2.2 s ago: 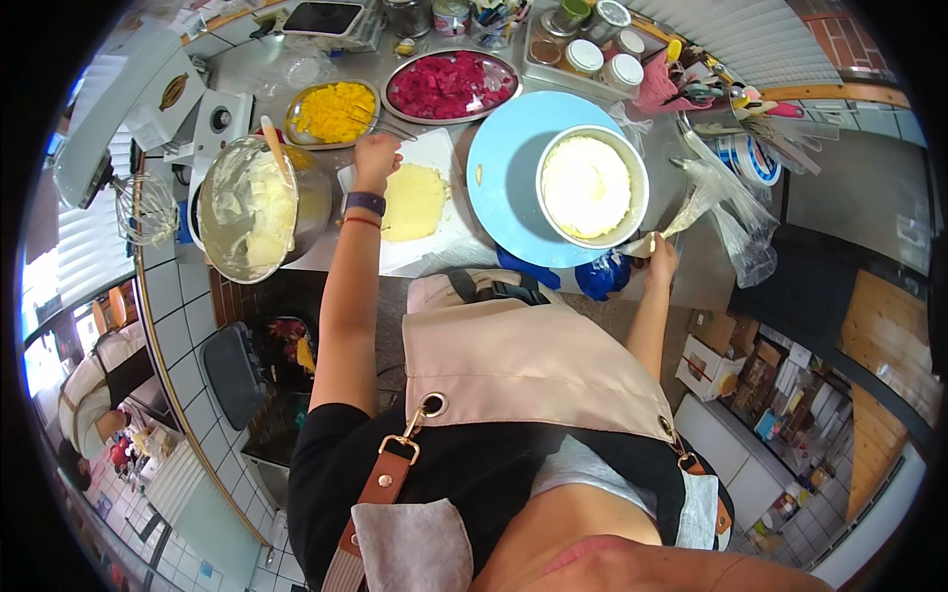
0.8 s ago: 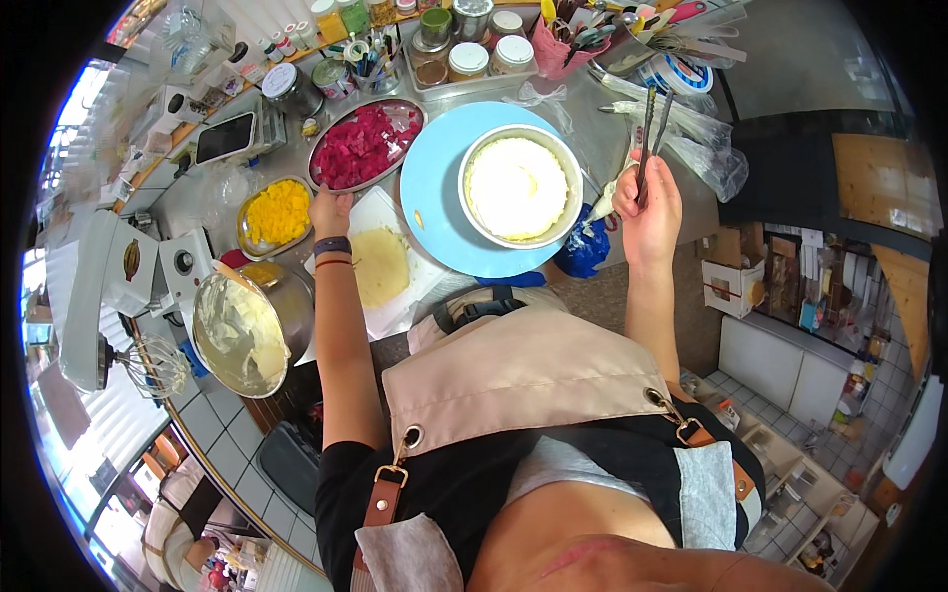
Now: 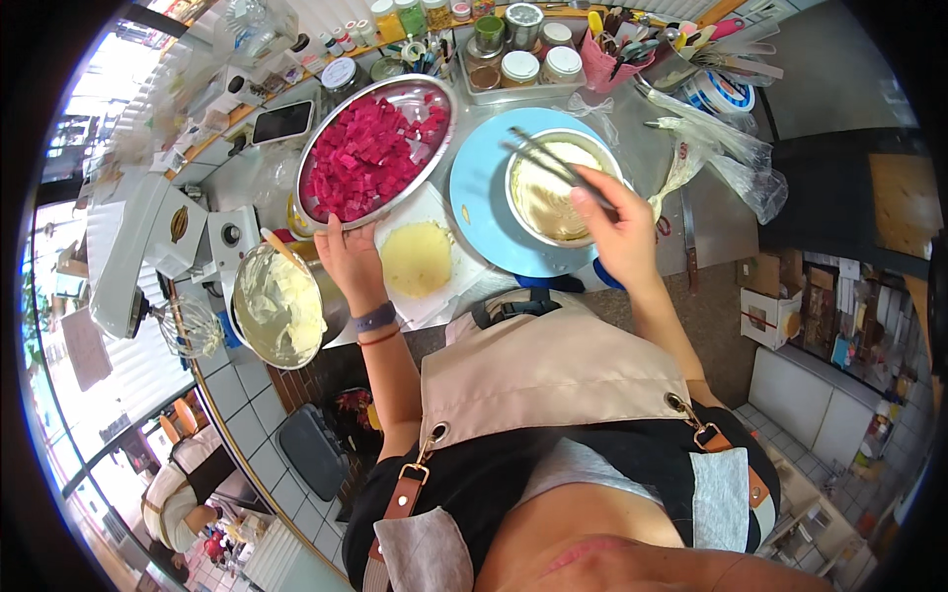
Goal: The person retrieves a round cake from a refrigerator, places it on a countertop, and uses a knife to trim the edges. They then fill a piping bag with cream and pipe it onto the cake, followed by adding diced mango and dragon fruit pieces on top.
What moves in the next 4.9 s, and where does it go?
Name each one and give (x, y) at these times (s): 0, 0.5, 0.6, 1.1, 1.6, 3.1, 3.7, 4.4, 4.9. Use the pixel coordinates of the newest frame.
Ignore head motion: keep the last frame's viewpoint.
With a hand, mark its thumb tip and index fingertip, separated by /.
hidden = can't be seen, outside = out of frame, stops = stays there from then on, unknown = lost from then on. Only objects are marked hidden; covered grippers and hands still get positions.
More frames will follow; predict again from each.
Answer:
oval steel tray of diced dragon fruit: (375, 152) (462, 187) (465, 194) (462, 227) (459, 238) (459, 228) stops
small metal tongs: (560, 170) (534, 232) (546, 223) (569, 228) (581, 229) (577, 208) (554, 194) (567, 197) (567, 221)
left hand: (330, 219)/(325, 201) (420, 274)/(405, 236) (422, 280)/(403, 237) (403, 307)/(388, 264) (387, 312)/(381, 272) (387, 303)/(372, 256) (392, 305)/(377, 255) (386, 305)/(370, 254) (382, 307)/(368, 257)
right hand: (573, 196)/(575, 170) (558, 253)/(552, 232) (570, 246)/(567, 226) (589, 248)/(589, 225) (585, 248)/(589, 219) (595, 232)/(594, 210) (572, 220)/(572, 194) (586, 221)/(586, 199) (588, 246)/(585, 222)

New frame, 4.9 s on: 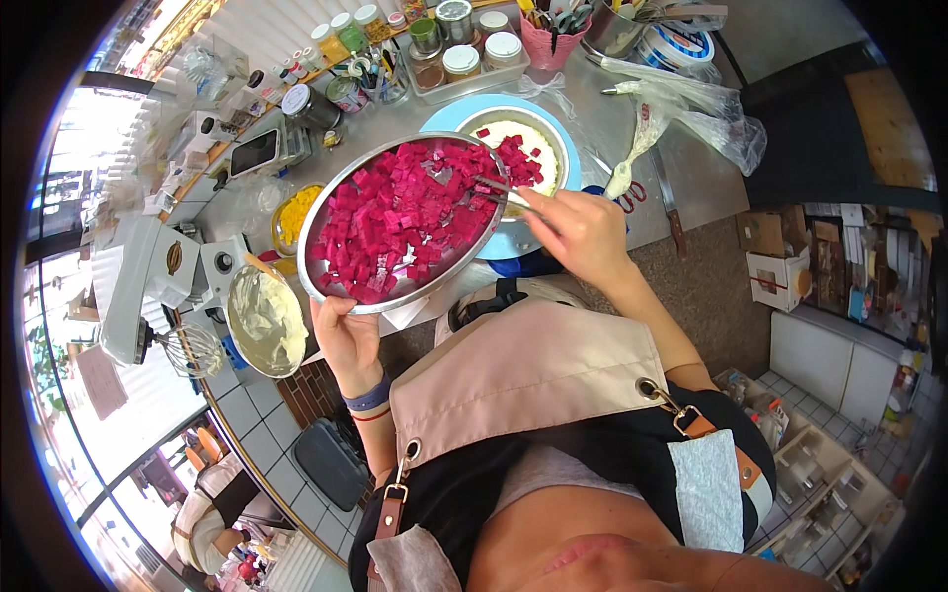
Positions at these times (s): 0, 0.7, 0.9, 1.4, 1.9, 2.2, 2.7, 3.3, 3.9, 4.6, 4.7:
oval steel tray of diced dragon fruit: (403, 221) (406, 224) (408, 225) (407, 225) (402, 217) (403, 223) (407, 224) (379, 227) (368, 221) stops
small metal tongs: (507, 194) (511, 186) (529, 180) (514, 173) (496, 211) (524, 184) (495, 183) (548, 179) (521, 184) (545, 200) (542, 196)
left hand: (345, 302)/(329, 258) (346, 303)/(331, 261) (347, 304)/(333, 259) (346, 304)/(331, 259) (343, 298)/(333, 256) (344, 303)/(329, 258) (346, 301)/(330, 253) (322, 310)/(314, 266) (313, 311)/(305, 264) stops
right hand: (534, 216)/(524, 192) (531, 206)/(525, 185) (550, 198)/(548, 177) (535, 195)/(533, 172) (526, 232)/(517, 209) (545, 203)/(541, 183) (522, 207)/(519, 185) (560, 193)/(561, 175) (537, 200)/(535, 182) (561, 209)/(556, 196) (562, 208)/(557, 194)

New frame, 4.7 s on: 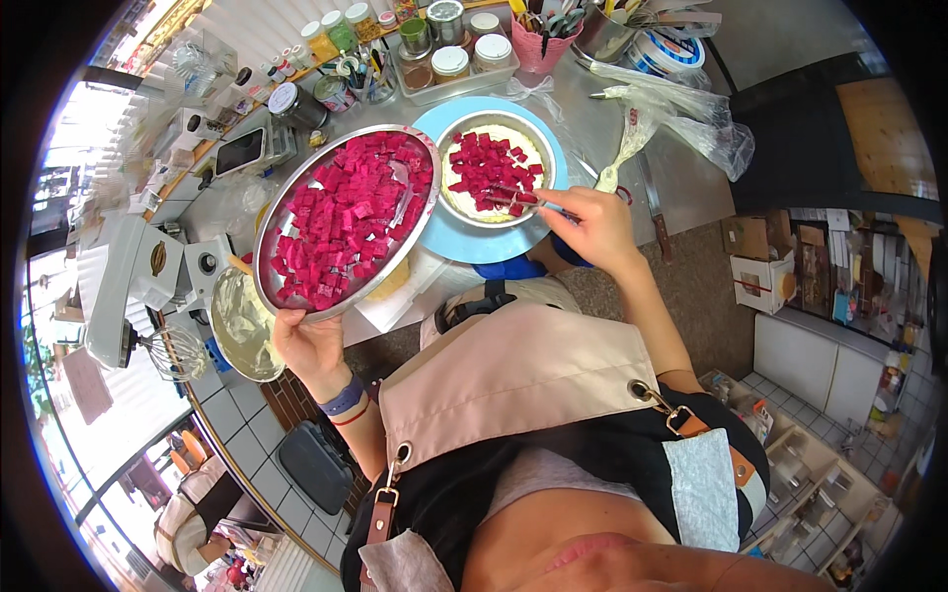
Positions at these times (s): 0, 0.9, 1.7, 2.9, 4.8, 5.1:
small metal tongs: (529, 200) (530, 162) (514, 155) (489, 141) (496, 195) (488, 194)
right hand: (548, 212)/(544, 198) (546, 172)/(545, 158) (527, 163)/(528, 155) (513, 151)/(516, 149) (520, 206)/(519, 199) (511, 206)/(519, 205)

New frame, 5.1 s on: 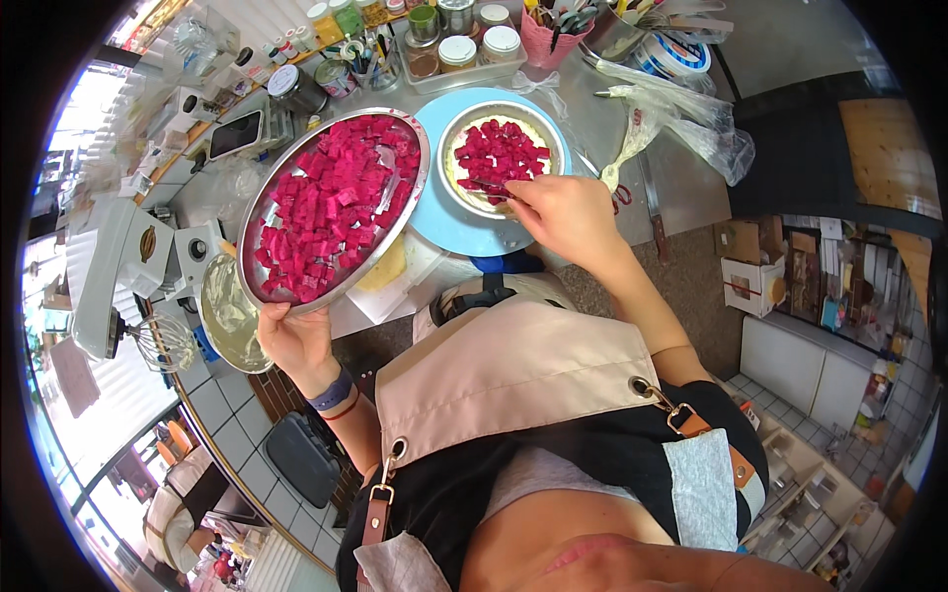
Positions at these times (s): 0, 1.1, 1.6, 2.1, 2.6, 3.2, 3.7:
oval steel tray of diced dragon fruit: (335, 209) (339, 210) (332, 212) (327, 214) (325, 218) (323, 210) (337, 166)
small metal tongs: (495, 188) (544, 190) (541, 156) (552, 177) (567, 145) (536, 143) (414, 96)
left hand: (280, 307)/(270, 259) (282, 308)/(273, 256) (281, 310)/(271, 261) (278, 311)/(268, 262) (279, 312)/(269, 265) (288, 294)/(281, 256) (317, 212)/(317, 195)
right hand: (519, 201)/(525, 200) (571, 189)/(569, 181) (556, 166)/(556, 157) (582, 178)/(592, 177) (582, 156)/(587, 150) (554, 150)/(558, 142) (431, 99)/(446, 87)

